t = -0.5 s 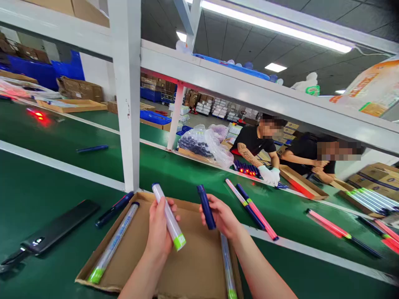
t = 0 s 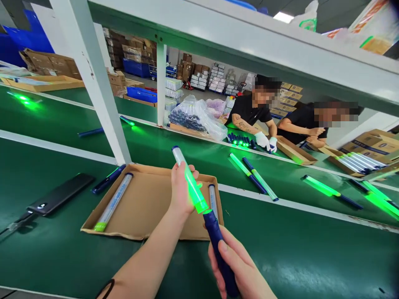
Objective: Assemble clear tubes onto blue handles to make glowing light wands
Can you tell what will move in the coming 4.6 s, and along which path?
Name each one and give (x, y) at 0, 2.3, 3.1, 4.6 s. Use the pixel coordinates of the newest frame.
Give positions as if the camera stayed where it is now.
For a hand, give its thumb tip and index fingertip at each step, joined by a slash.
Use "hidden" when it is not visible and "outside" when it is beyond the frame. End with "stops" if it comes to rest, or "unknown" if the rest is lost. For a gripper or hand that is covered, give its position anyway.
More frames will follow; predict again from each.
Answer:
clear tube with green label: (190, 180) (194, 192) (223, 159) (223, 159)
dark blue wand handle: (219, 251) hidden (237, 177) (237, 177)
clear tube with green label: (213, 202) (213, 202) (206, 213) (199, 192)
dark blue wand handle: (91, 132) (91, 132) (182, 152) (225, 256)
left hand: (187, 159)/(185, 164) (194, 178)/(190, 178) (194, 205)/(199, 197) (199, 169)/(197, 178)
right hand: (216, 238)/(205, 230) (198, 214)/(202, 207) (173, 152)/(177, 152) (219, 262)/(217, 238)

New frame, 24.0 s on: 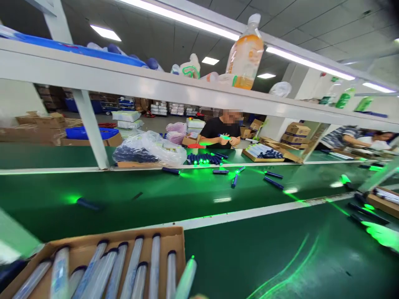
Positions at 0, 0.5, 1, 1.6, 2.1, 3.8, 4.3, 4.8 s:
clear tube with green label: hidden hidden (230, 298) outside outside hidden (167, 294) (129, 244)
dark blue wand handle: (88, 204) (124, 212) (166, 221) outside outside hidden outside outside

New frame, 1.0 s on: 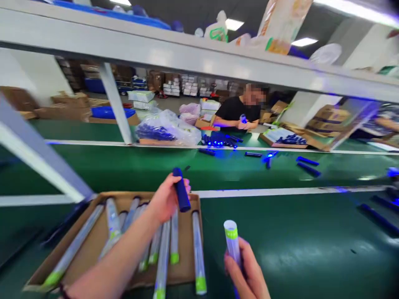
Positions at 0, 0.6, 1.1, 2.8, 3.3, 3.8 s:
clear tube with green label: (233, 249) (221, 293) (242, 269) hidden (185, 239) (153, 204)
dark blue wand handle: (181, 190) (190, 258) (199, 246) hidden (243, 268) (201, 284)
left hand: (180, 179)/(178, 178) (190, 231)/(188, 234) (203, 264)/(204, 244) unknown
right hand: (229, 259)/(228, 244) outside/(204, 281) (214, 272)/(219, 248) unknown

